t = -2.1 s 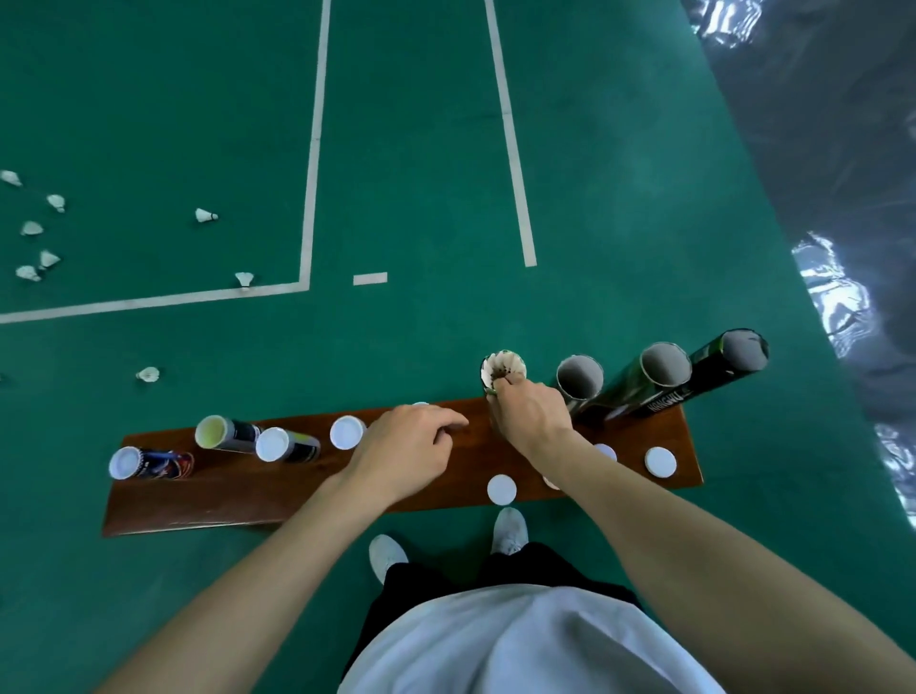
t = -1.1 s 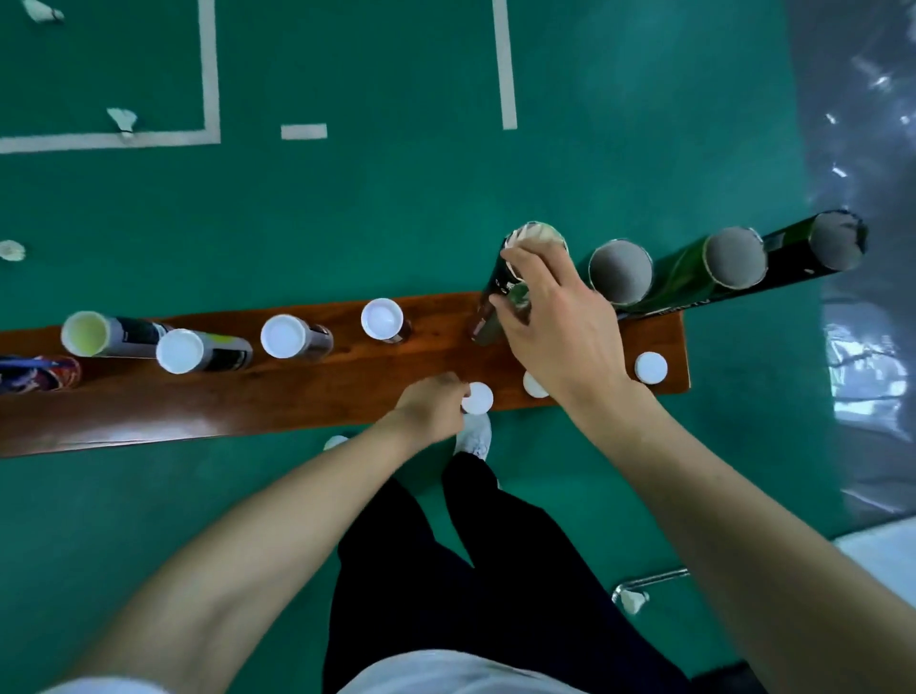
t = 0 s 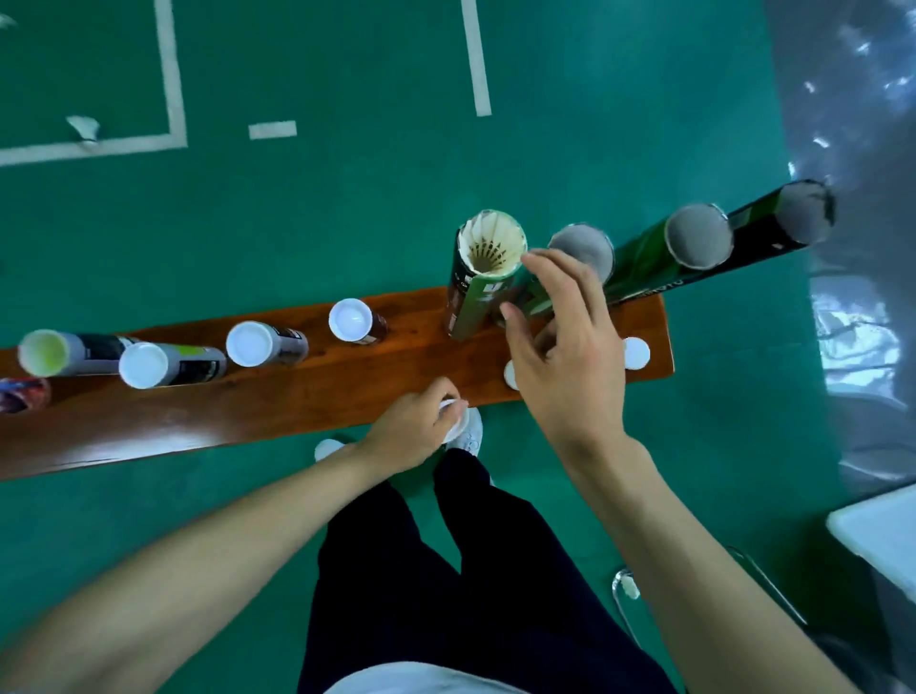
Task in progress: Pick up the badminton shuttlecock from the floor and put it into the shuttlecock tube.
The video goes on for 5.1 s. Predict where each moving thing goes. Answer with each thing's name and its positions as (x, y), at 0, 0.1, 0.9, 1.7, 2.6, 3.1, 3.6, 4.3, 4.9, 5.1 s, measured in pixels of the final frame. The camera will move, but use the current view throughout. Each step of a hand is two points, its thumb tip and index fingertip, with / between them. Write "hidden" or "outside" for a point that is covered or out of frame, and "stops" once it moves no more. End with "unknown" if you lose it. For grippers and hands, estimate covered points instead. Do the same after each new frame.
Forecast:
white tube lid: (454, 421) (441, 407) (490, 239) (498, 246) hidden hidden hidden hidden hidden hidden
left hand: (462, 402)/(454, 407) (447, 381)/(445, 388) (486, 204)/(487, 201) (497, 177)/(476, 228) (533, 229)/(508, 257) (514, 238)/(496, 269) (515, 242)/(501, 250) (520, 244)/(500, 272) (530, 228)/(508, 257) (529, 224)/(506, 249)
right hand: (513, 300)/(531, 255) (518, 301)/(543, 252) (474, 282)/(541, 201) (490, 285)/(509, 241) (604, 328)/(593, 299) (588, 294)/(593, 253) (600, 284)/(606, 246) (621, 303)/(609, 263) (607, 334)/(587, 287) (606, 334)/(586, 288)

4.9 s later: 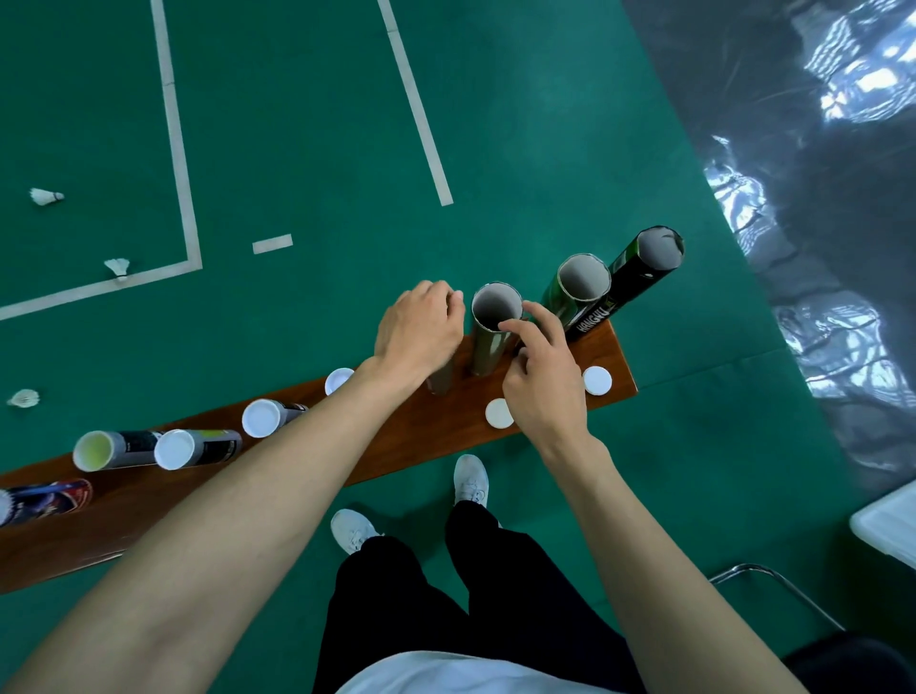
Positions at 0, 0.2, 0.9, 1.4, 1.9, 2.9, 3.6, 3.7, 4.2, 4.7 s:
left hand: (454, 291)/(445, 314) (452, 289)/(443, 309) (434, 280)/(424, 305) (273, 259)/(296, 239) outside unknown
right hand: (522, 358)/(500, 327) (521, 359)/(499, 327) (509, 361)/(486, 327) (485, 353)/(451, 325) outside unknown

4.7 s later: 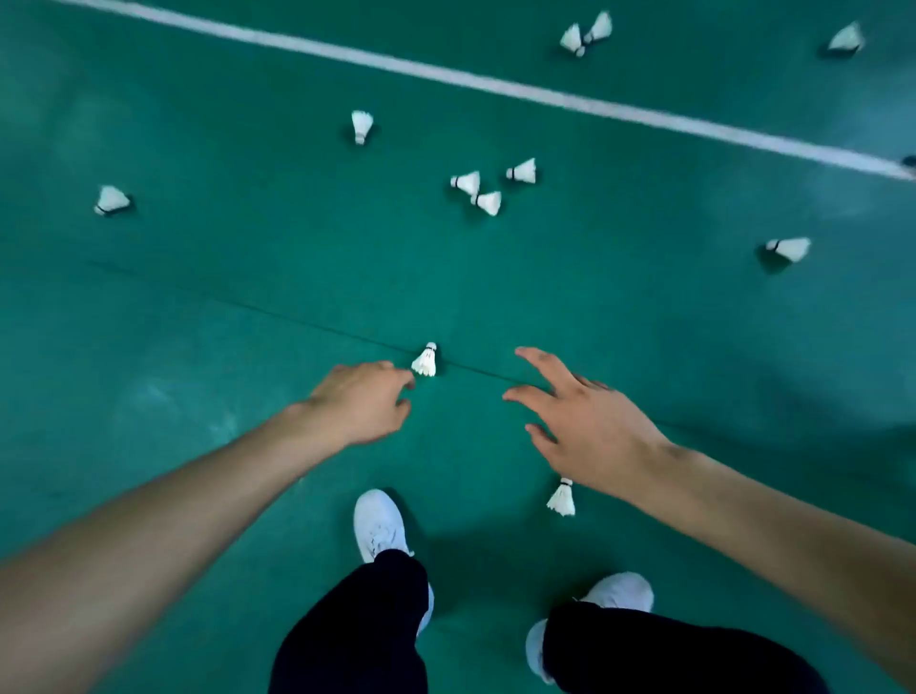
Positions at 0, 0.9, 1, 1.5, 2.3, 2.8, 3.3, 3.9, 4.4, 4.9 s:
white feather shuttlecock: (425, 361) (478, 366) (487, 375) (509, 390) hidden hidden hidden hidden hidden hidden
white feather shuttlecock: (563, 499) (563, 504) (557, 494) (556, 441) hidden hidden hidden hidden hidden hidden
left hand: (407, 397)/(412, 379) (460, 372)/(475, 363) (476, 379)/(482, 374) (502, 395)/(496, 393) unknown
right hand: (533, 422)/(509, 390) (571, 491)/(561, 494) (572, 504)/(565, 512) (574, 448)/(568, 450) unknown

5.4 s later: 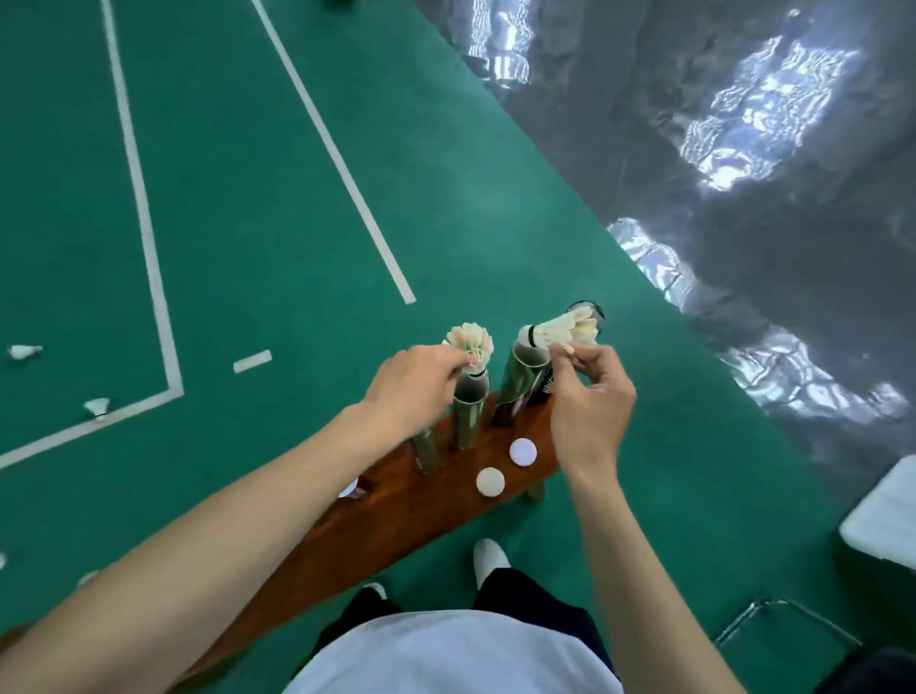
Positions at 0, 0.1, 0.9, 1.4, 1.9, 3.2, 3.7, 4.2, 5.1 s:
white feather shuttlecock: (561, 331) (577, 330) (472, 378) (461, 383) hidden hidden hidden hidden hidden
left hand: (452, 368)/(475, 364) (467, 373)/(488, 367) (424, 403)/(446, 393) (410, 418)/(439, 402) (294, 431)/(310, 398) unknown
right hand: (556, 349)/(558, 355) (573, 347)/(575, 353) (458, 400)/(472, 392) (455, 407)/(467, 405) (364, 392)/(373, 359) unknown

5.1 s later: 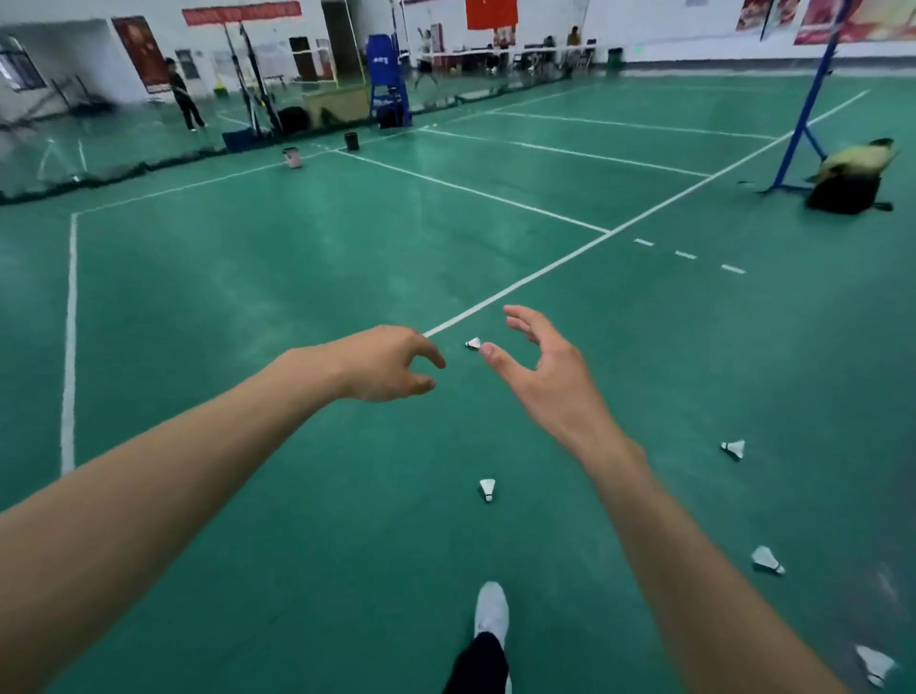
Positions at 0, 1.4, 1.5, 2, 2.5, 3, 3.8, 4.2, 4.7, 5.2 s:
white feather shuttlecock: (488, 489) (502, 498) (524, 490) (662, 510) (658, 515) (665, 516) (694, 397) (855, 183) outside hidden
white feather shuttlecock: (767, 560) (767, 560) (767, 560) (767, 560) (767, 560) (751, 547) (722, 416) (906, 249) outside hidden
left hand: (433, 385)/(443, 368) (500, 492)/(501, 493) (520, 486)/(521, 488) (656, 510)/(657, 513) (649, 515)/(654, 515) (660, 515)/(663, 516) (689, 397)/(686, 402) (829, 216)/(850, 204) outside unknown
right hand: (480, 346)/(499, 308) (569, 540)/(553, 517) (577, 538)/(560, 519) (687, 552)/(680, 537) (774, 591)/(773, 585) (758, 567)/(758, 566) (724, 417)/(722, 419) (908, 250)/(903, 248) outside unknown

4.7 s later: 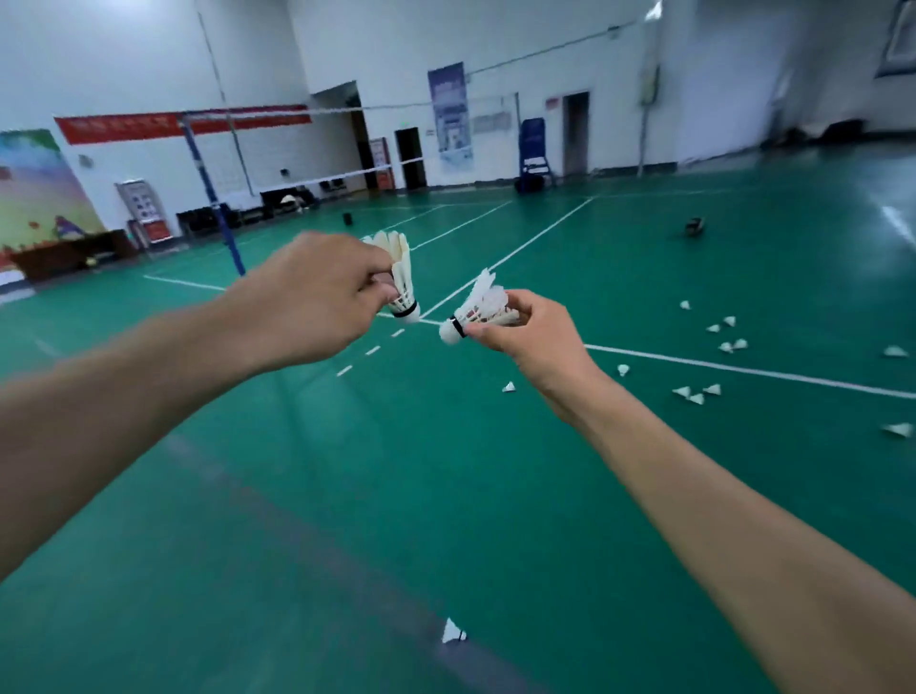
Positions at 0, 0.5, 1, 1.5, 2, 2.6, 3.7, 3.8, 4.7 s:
white feather shuttlecock: (396, 276) outside outside outside outside outside outside outside hidden
white feather shuttlecock: (478, 308) outside outside outside outside outside outside outside outside
left hand: (393, 287)/(367, 310) outside outside outside outside outside outside outside outside
right hand: (466, 335)/(474, 319) outside outside outside outside outside outside outside outside

